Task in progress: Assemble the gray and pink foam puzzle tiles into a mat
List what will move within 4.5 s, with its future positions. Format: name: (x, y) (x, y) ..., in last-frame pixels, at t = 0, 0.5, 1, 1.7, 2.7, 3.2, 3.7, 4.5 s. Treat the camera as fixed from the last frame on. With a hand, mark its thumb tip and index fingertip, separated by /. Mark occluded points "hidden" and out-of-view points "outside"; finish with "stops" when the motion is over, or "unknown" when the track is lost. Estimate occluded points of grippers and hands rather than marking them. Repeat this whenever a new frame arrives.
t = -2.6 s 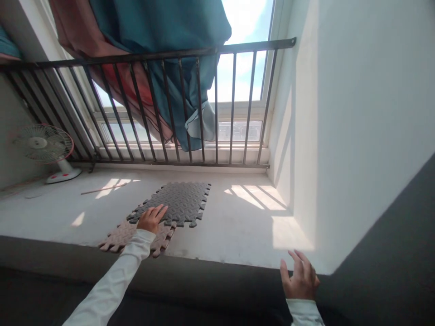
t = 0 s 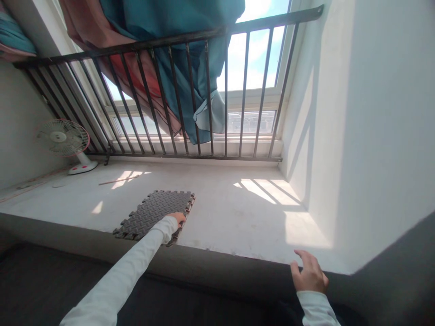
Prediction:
gray foam puzzle tile: (158, 213) hidden hidden (158, 214) (246, 236) (269, 233) (280, 230) (285, 232)
right hand: (297, 259)/(295, 250) (298, 260)/(296, 250) (298, 260)/(297, 250) (296, 261)/(294, 251) (279, 263)/(288, 258) (326, 262)/(323, 266) unknown

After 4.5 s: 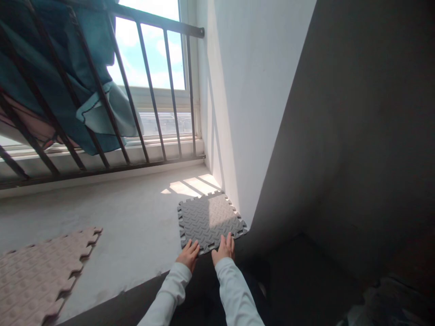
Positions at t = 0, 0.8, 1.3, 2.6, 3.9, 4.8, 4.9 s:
pink foam puzzle tile: (39, 275) outside (89, 252) (136, 247) (136, 245) (142, 240) (142, 240)
left hand: (193, 258)/(201, 247) (48, 314)/(69, 292) (141, 253)/(147, 241) (184, 252)/(188, 249) (182, 237)/(181, 228) (180, 218)/(180, 213) (180, 216)/(181, 214)

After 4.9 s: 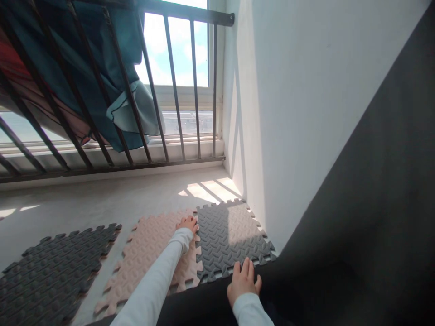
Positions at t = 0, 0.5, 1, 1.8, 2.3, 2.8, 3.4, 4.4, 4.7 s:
left hand: (197, 224)/(197, 221) (199, 222)/(199, 212) (195, 249)/(193, 232) (196, 266)/(196, 246) (200, 264)/(196, 245) (200, 261)/(197, 245) (197, 269)/(197, 246) (63, 325)/(81, 297) (64, 310)/(79, 292)
right hand: (237, 286)/(237, 264) (236, 284)/(236, 265) (237, 284)/(235, 260) (208, 298)/(202, 270) (206, 290)/(201, 265) (202, 293)/(200, 266) (202, 307)/(196, 280) (206, 303)/(204, 267) (203, 307)/(203, 268)

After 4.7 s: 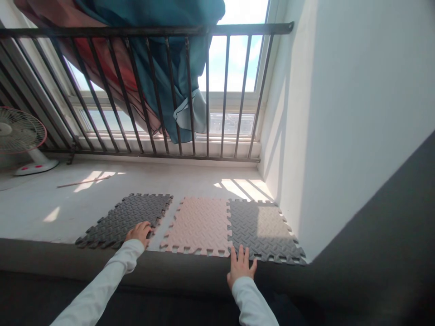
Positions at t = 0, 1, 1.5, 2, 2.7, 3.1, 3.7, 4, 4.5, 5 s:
gray foam puzzle tile: (128, 219) (233, 215) (234, 212) (244, 197) (249, 186) stops
left hand: (144, 238)/(150, 232) (210, 240)/(211, 225) (221, 233)/(223, 228) (240, 215)/(243, 216) (248, 207)/(250, 202) (247, 208)/(247, 202) (261, 209)/(259, 203) (267, 208)/(266, 201) (276, 209)/(273, 202) (242, 203)/(232, 196)
right hand: (230, 275)/(232, 247) (249, 259)/(251, 248) (253, 255)/(251, 247) (266, 250)/(270, 237) (258, 248)/(262, 235) (258, 247)/(263, 234) stops

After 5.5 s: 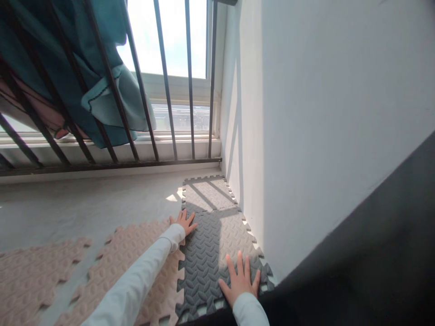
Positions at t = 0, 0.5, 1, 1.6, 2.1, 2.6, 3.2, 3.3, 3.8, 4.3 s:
left hand: (196, 223)/(194, 213) (210, 218)/(204, 213) (222, 218)/(216, 213) (226, 221)/(224, 212) (233, 215)/(228, 211) (238, 215)/(235, 208) unknown

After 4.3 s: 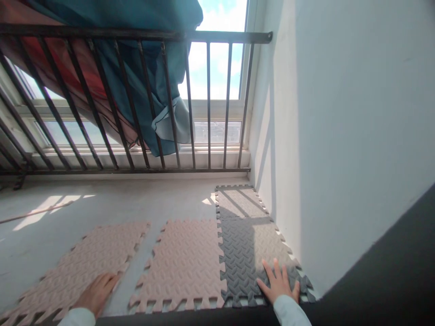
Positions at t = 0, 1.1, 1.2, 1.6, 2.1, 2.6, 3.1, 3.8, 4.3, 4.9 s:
pink foam puzzle tile: (85, 269) (195, 204) (194, 203) (195, 201) (198, 201) (199, 200) (198, 201) stops
left hand: (105, 287)/(121, 276) (199, 226)/(197, 221) (199, 224)/(198, 221) (196, 216)/(196, 215) (201, 220)/(204, 218) (202, 220)/(203, 220) (210, 222)/(215, 218) (220, 220)/(220, 215) (204, 226)/(201, 218) (211, 227)/(208, 220)

